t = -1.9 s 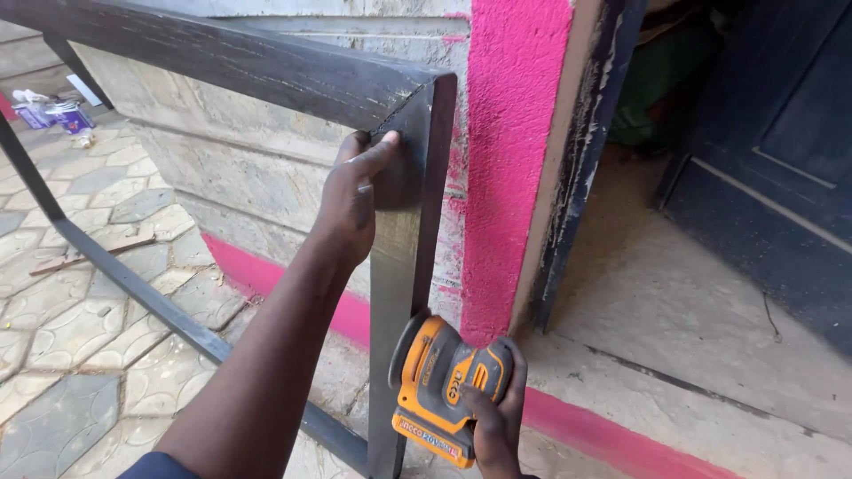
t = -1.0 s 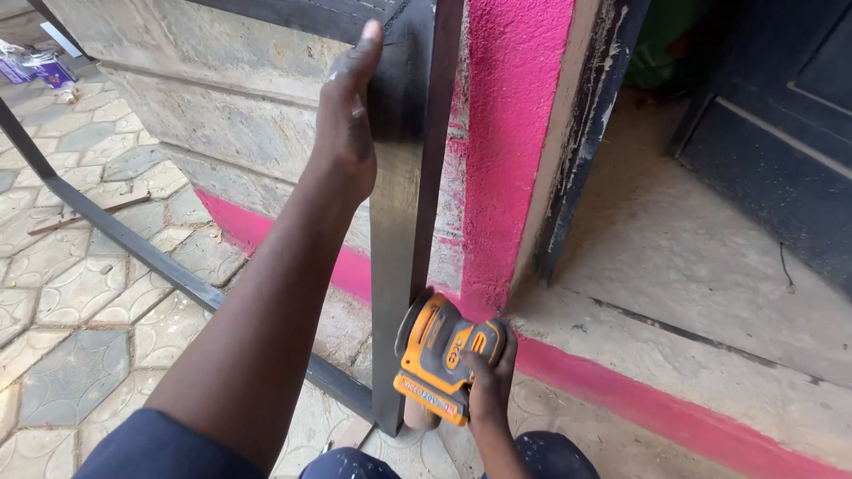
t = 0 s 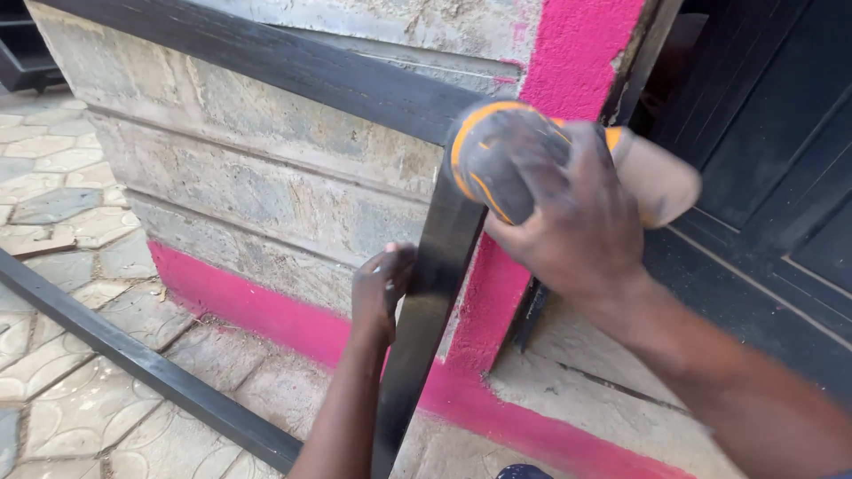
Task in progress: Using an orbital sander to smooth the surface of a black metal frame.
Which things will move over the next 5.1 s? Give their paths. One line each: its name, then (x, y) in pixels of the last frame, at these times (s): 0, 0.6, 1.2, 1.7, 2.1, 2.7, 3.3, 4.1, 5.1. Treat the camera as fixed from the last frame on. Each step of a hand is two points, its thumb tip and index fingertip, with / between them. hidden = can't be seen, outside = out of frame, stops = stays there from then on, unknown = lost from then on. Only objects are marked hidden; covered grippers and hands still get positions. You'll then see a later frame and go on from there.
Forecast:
orange and grey orbital sander: (539, 166) (436, 296) (473, 243) (470, 258) (424, 373) (415, 377) (406, 313) (383, 432) outside
left hand: (395, 243)/(416, 247) (377, 332)/(392, 293) (412, 255)/(434, 236) (418, 272)/(434, 251) (356, 402)/(369, 373) (339, 389)/(358, 377) (343, 307)/(364, 305) (319, 477)/(336, 457) outside
right hand: (497, 214)/(507, 120) (402, 349)/(370, 285) (428, 273)/(397, 202) (429, 302)/(404, 221) (370, 421)/(352, 374) (362, 431)/(345, 386) (353, 355)/(349, 301) outside/(326, 456) outside

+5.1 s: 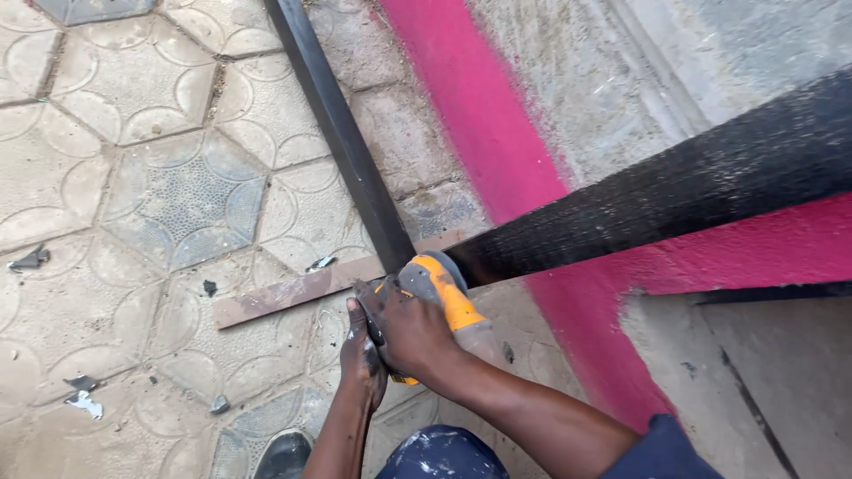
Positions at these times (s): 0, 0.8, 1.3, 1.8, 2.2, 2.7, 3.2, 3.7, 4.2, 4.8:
orange and grey orbital sander: (433, 303) (404, 321) (397, 319) (387, 310) (398, 315) (389, 298) (384, 303) (388, 308) (406, 300) (430, 319)
left hand: (351, 300)/(386, 312) (344, 316)/(348, 311) (335, 326)/(333, 332) (326, 317)/(330, 325) (343, 330)/(361, 334) (334, 310)/(363, 325) (321, 308)/(356, 328) (329, 321)/(359, 343) (365, 303)/(397, 311) (386, 337)/(417, 335)
right hand: (392, 335)/(357, 280) (358, 342)/(346, 311) (339, 328)/(352, 302) (329, 325)/(338, 308) (341, 338)/(348, 314) (311, 309)/(343, 294) (328, 328)/(338, 300) (325, 331)/(326, 304) (349, 345)/(349, 283) (376, 372)/(360, 300)

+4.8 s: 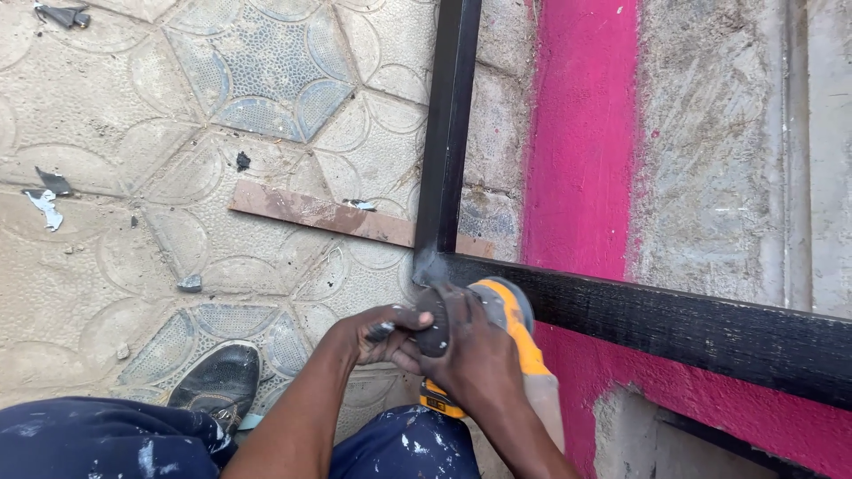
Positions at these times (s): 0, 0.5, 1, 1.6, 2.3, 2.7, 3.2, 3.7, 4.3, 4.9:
orange and grey orbital sander: (482, 330) (461, 316) (556, 356) (428, 308) (411, 299) (498, 312) (725, 456) (716, 457) outside outside
left hand: (430, 323)/(443, 331) (409, 297)/(418, 317) (511, 344)/(508, 352) (381, 296)/(399, 324) (359, 270)/(355, 307) (443, 289)/(443, 302) outside/(678, 429) outside outside/(842, 368) outside
right hand: (412, 354)/(433, 279) (389, 338)/(415, 268) (487, 375)/(540, 296) (376, 335)/(384, 273) (364, 312)/(366, 275) (448, 326)/(464, 287) outside outside/(712, 456) outside outside

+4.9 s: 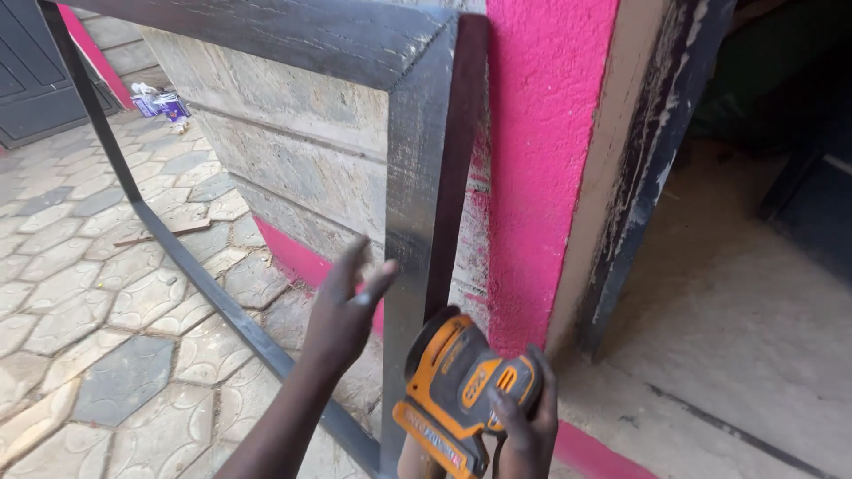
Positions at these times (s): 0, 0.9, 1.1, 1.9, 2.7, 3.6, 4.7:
orange and grey orbital sander: (466, 389) (443, 463) outside (447, 462) (442, 461) outside outside
left hand: (394, 266)/(366, 234) (404, 363)/(452, 341) (407, 408)/(440, 374) (427, 333)/(414, 325) (413, 327)/(417, 313) (432, 371)/(383, 326) (383, 411)/(405, 411)
right hand: (493, 391)/(529, 349) (468, 469)/(489, 436) outside/(480, 462) (465, 470)/(491, 436) (459, 474)/(491, 436) outside/(475, 475) outside/(480, 470)

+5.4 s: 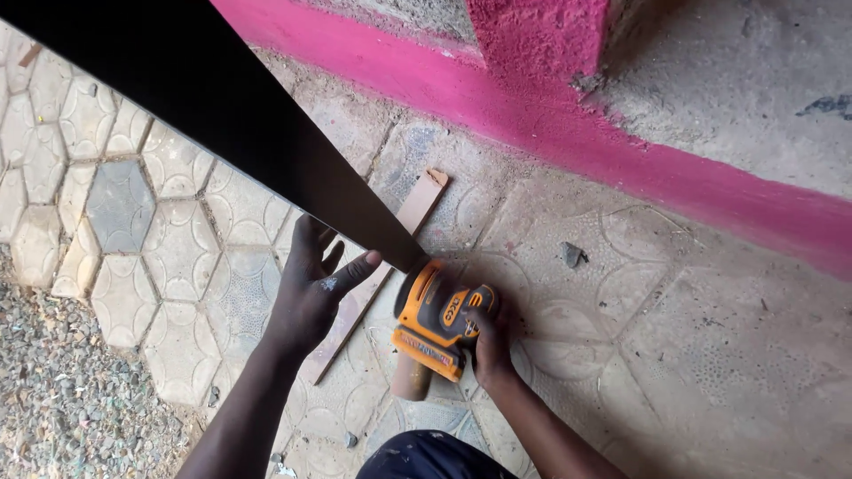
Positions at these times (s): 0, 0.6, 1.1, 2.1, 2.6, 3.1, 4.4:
orange and grey orbital sander: (439, 317) (438, 322) (437, 326) (449, 304) (438, 332) (446, 309) (435, 299)
left hand: (388, 252)/(338, 200) (392, 250)/(336, 210) (397, 248)/(338, 221) (440, 304)/(435, 335) (425, 331)/(422, 356) (429, 312)/(436, 334) (397, 317)/(421, 342)
right hand: (462, 309)/(481, 293) (465, 305)/(473, 310) (460, 311)/(464, 315) (475, 283)/(450, 295) (467, 311)/(440, 329) (473, 291)/(459, 308) (452, 298)/(446, 293)

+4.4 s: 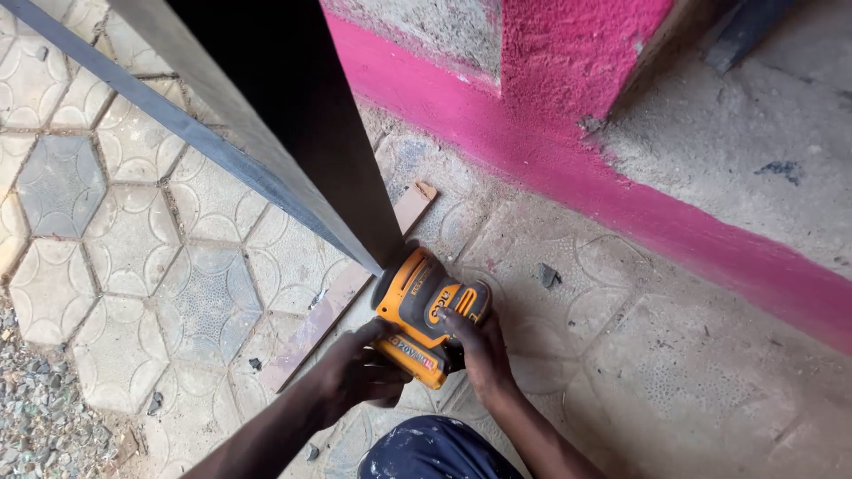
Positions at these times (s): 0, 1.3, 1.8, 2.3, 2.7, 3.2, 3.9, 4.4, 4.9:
orange and grey orbital sander: (426, 311) (432, 238) (468, 212) (449, 179) (421, 174) (261, 188) hidden hidden hidden
left hand: (390, 327)/(408, 353) (223, 132)/(272, 152) (255, 135)/(332, 154) unknown
right hand: (444, 311)/(437, 306) (461, 263)/(477, 210) (499, 234)/(535, 154) (468, 218)/(570, 78) (440, 221)/(578, 54) (335, 243)/outside unknown

